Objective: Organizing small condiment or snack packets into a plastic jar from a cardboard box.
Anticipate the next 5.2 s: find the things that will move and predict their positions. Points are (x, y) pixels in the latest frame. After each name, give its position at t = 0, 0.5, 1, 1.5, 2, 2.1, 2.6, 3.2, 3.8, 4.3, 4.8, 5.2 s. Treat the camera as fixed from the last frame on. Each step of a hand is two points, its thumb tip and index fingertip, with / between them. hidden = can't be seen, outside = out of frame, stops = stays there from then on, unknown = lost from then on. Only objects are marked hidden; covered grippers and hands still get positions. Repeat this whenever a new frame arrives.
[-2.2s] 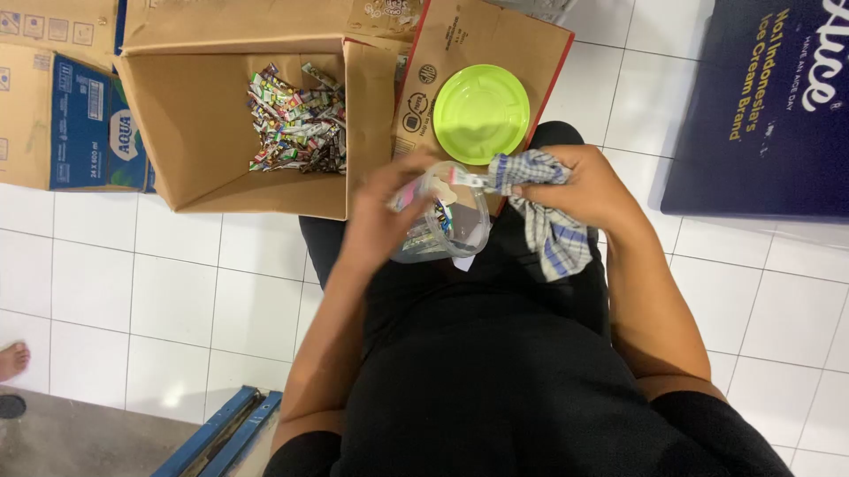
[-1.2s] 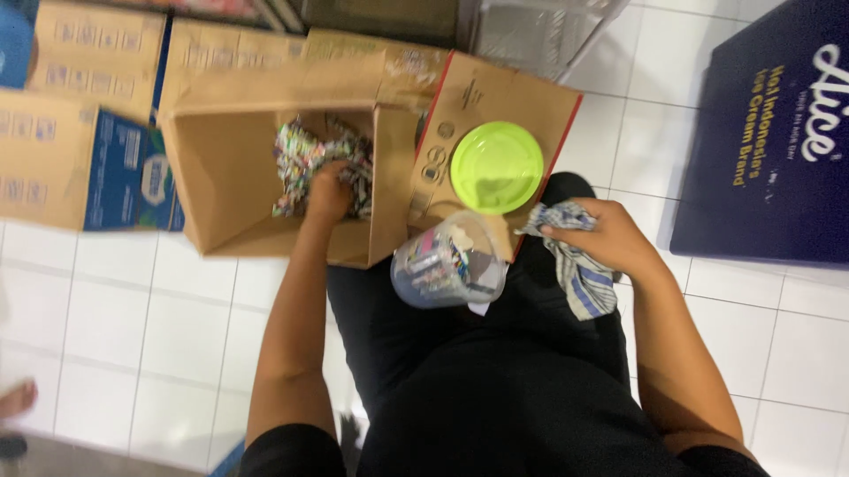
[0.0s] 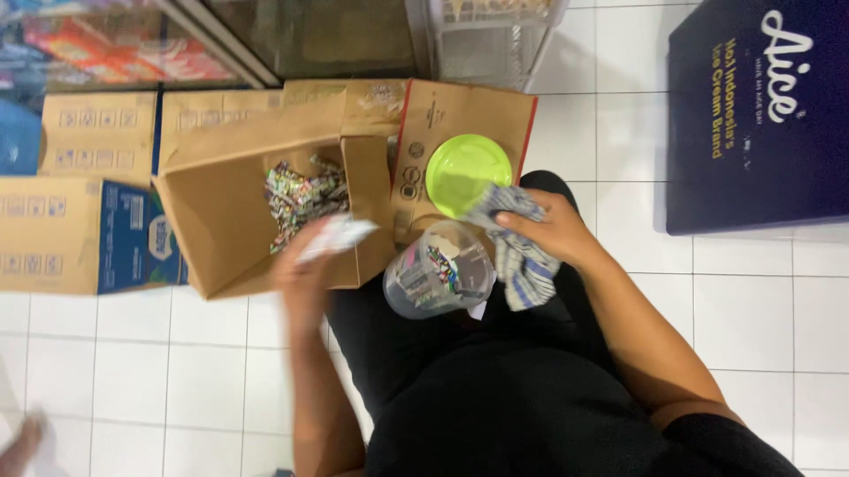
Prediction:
blue and white checkered cloth: (519, 248) (485, 256) (497, 248) (449, 245) (479, 219) (482, 189) (493, 161) (531, 258) (509, 256) (510, 243) (515, 166) (485, 200)
clear plastic jar: (438, 270) (438, 270) (438, 270) (438, 270) (438, 270) (438, 270) (438, 270) (438, 270) (438, 264) (430, 278) (392, 328) (392, 328)
white stick packet with green end: (340, 236) (403, 248) (472, 262) (456, 215) (444, 182) (442, 176) (463, 181) (472, 240) hidden hidden hidden hidden
red and white stick packet: (332, 240) (389, 242) (450, 245) (447, 210) (444, 183) (438, 160) (460, 161) (460, 161) (460, 161) (460, 161) (470, 160) (463, 180)
left hand: (333, 252)/(325, 226) (462, 254)/(458, 235) (459, 252)/(476, 242) (442, 245)/(440, 222) (452, 199)/(444, 192) (449, 183)/(446, 180) (454, 186)/(457, 180) (455, 252)/(458, 233) (418, 265)/(416, 243) (431, 279)/(429, 255) (383, 293)/(374, 274) (386, 285)/(377, 262)
right hand: (501, 220)/(496, 205) (456, 249)/(454, 219) (463, 237)/(465, 213) (457, 262)/(432, 227) (456, 195)/(456, 189) (463, 165)/(467, 159) (486, 173)/(494, 139) (498, 234)/(496, 229) (453, 255)/(442, 241) (489, 241)/(480, 210) (491, 159)/(476, 143) (452, 199)/(455, 175)

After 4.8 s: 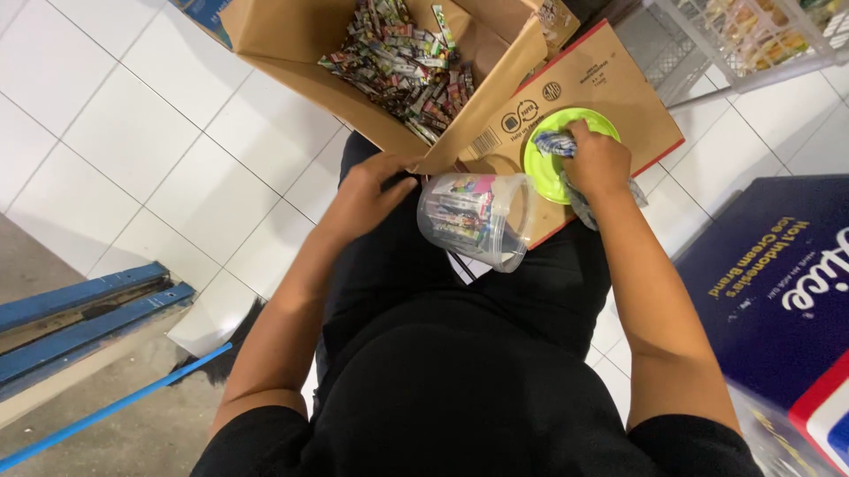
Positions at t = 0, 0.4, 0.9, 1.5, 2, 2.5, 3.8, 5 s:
blue and white checkered cloth: (578, 179) (572, 187) (475, 194) (570, 241) (535, 241) hidden (547, 236) (549, 195)
clear plastic jar: (475, 219) (475, 219) (475, 219) (475, 219) (475, 217) (468, 215) (455, 218) (463, 199)
red and white stick packet: (554, 140) (547, 151) (535, 169) (514, 201) hidden hidden hidden hidden
left hand: (413, 183)/(419, 160) (433, 181)/(439, 153) (463, 178)/(481, 161) (478, 175)/(506, 160) (445, 236)/(450, 179) (469, 247)/(468, 173) (451, 249)/(448, 167) (468, 253)/(453, 182)
right hand: (567, 155)/(569, 131) (549, 160)/(567, 142) (487, 219)/(476, 164) (569, 218)/(577, 198) (520, 211)/(521, 198) (475, 191)/(488, 180) (529, 197)/(532, 196) (524, 163)/(538, 164)

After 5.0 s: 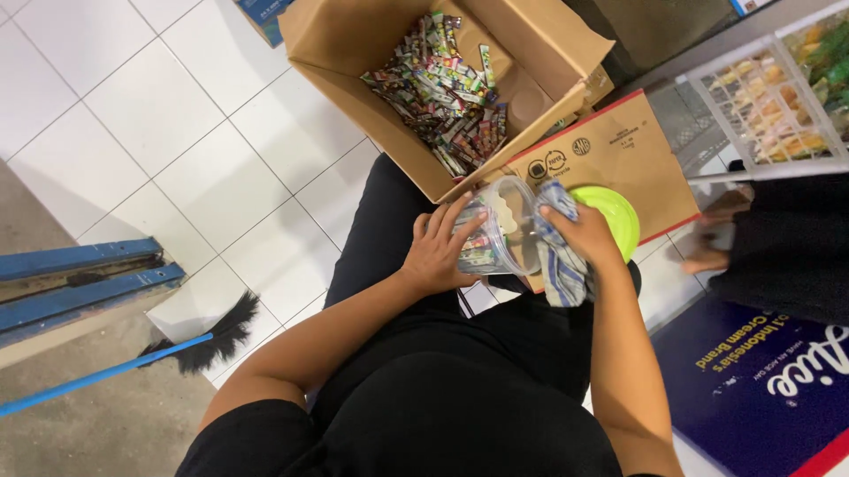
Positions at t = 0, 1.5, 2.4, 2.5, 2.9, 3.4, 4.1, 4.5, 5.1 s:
blue and white checkered cloth: (560, 245) (626, 276) (545, 278) (542, 276) (544, 273) (553, 274) (553, 294) (545, 301) (530, 299)
clear plastic jar: (496, 229) (504, 242) (501, 223) (498, 220) (496, 215) (511, 210) (506, 224) (493, 236) (495, 236)
lime green lid: (602, 221) (585, 233) stops
left hand: (478, 284)/(481, 214) (493, 288)/(499, 210) (487, 254)/(500, 170) (490, 253)/(501, 166) (477, 226)/(480, 157) (382, 208)/(373, 185) (400, 145)/(354, 110) (386, 139)/(339, 89) (429, 191)/(415, 149)
right hand: (544, 212)/(553, 216) (613, 242)/(683, 226) (522, 264)/(532, 248) (520, 256)/(533, 240) (524, 249)/(536, 234) (539, 246)/(551, 233) (545, 275)/(548, 257) (543, 293)/(537, 270) (533, 299)/(527, 277)

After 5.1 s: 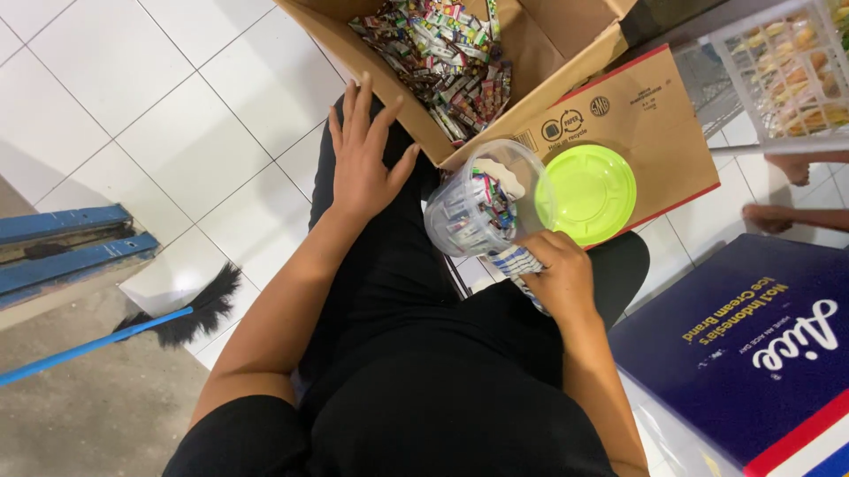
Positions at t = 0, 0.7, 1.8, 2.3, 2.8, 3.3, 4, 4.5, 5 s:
blue and white checkered cloth: (520, 269) (649, 293) (653, 304) (630, 306) (615, 293) (654, 290) (651, 298) (663, 322) (685, 327)
clear plastic jar: (486, 200) (634, 193) (641, 210) (612, 216) (595, 221) (636, 214) (628, 220) (629, 248) (675, 246)
red-edged cardboard carton: (610, 146) (610, 146) (605, 163) (581, 180) (578, 199) (605, 195) (619, 199) stops
left hand: (413, 149)/(396, 99) (521, 184)/(548, 147) (503, 193)/(490, 179) (478, 197)/(475, 189) (493, 186)/(488, 162) (500, 191)/(491, 169) (480, 192)/(471, 179) (478, 170)/(473, 163) unknown
right hand: (524, 269)/(518, 245) (647, 265)/(665, 266) (662, 284)/(677, 268) (632, 273)/(645, 262) (611, 267)/(627, 249) (660, 261)/(676, 259) (649, 272)/(668, 271) (659, 299)/(675, 293) (688, 303)/(702, 302)

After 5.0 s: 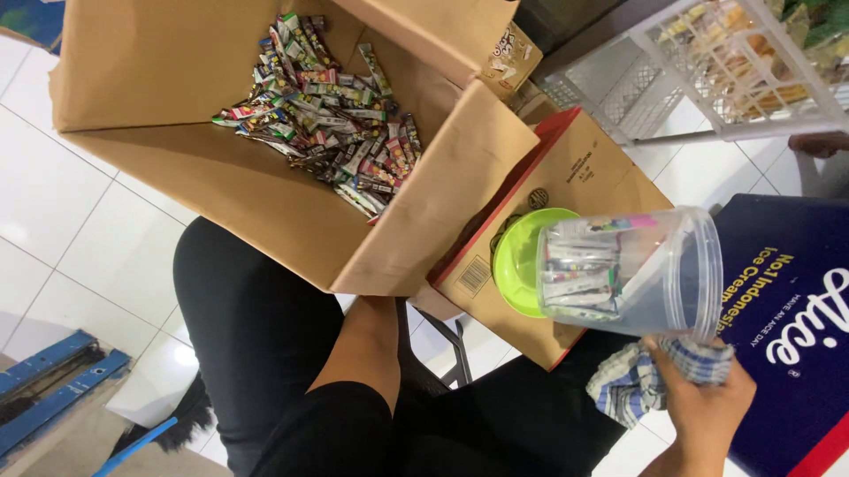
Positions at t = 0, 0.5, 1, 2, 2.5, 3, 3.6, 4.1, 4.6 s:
blue and white checkered cloth: (650, 378) (658, 380) (638, 379) (582, 349) (512, 412) (500, 420) (510, 416) (573, 385) (529, 388)
clear plastic jar: (627, 273) (637, 274) (600, 271) (539, 249) (437, 326) (438, 341) (445, 340) (444, 337) (442, 329)
right hand: (650, 345)/(667, 341) (661, 346)/(680, 347) (635, 343)/(654, 341) (576, 314)/(600, 311) (508, 386)/(512, 369) (502, 405)/(492, 389) (512, 402)/(505, 381) (553, 361)/(589, 309) (504, 354)/(522, 302)

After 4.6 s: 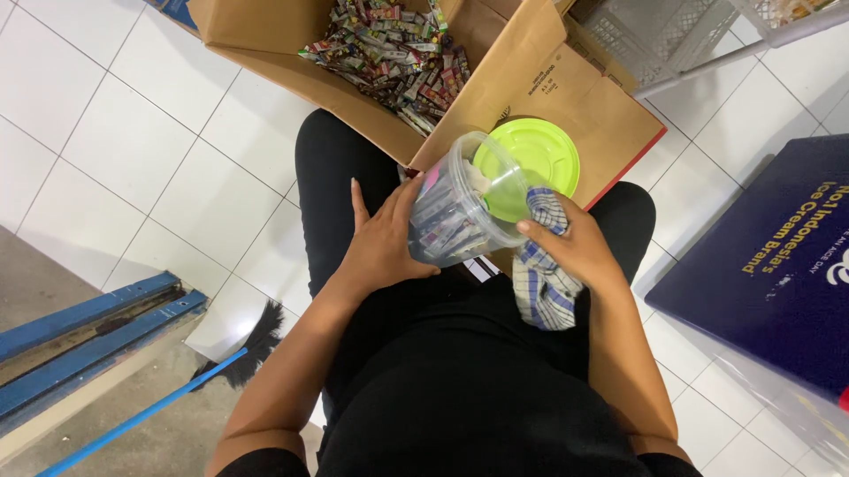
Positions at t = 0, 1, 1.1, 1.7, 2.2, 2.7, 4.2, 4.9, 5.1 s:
blue and white checkered cloth: (545, 262) (534, 225) (541, 225) (564, 237) (584, 234) (598, 236) (629, 246) (645, 209) (632, 207)
clear plastic jar: (468, 201) (454, 192) stops
small bunch of stick packets: hidden hidden hidden hidden hidden hidden hidden (490, 117) (534, 160)
left hand: (437, 276)/(415, 177) (450, 258)/(372, 169) (441, 257)/(375, 168) (440, 272)/(415, 194) (452, 210)/(473, 210) (446, 241)/(447, 244) (443, 104)/(446, 93) (480, 142)/(490, 120) (533, 189)/(552, 152)
right hand: (522, 225)/(539, 193) (521, 191)/(518, 161) (525, 188)/(517, 163) (541, 196)/(544, 168) (583, 184)/(581, 174) (608, 186)/(606, 178) (677, 203)/(651, 204) (703, 200)/(682, 178) (597, 215)/(657, 173)

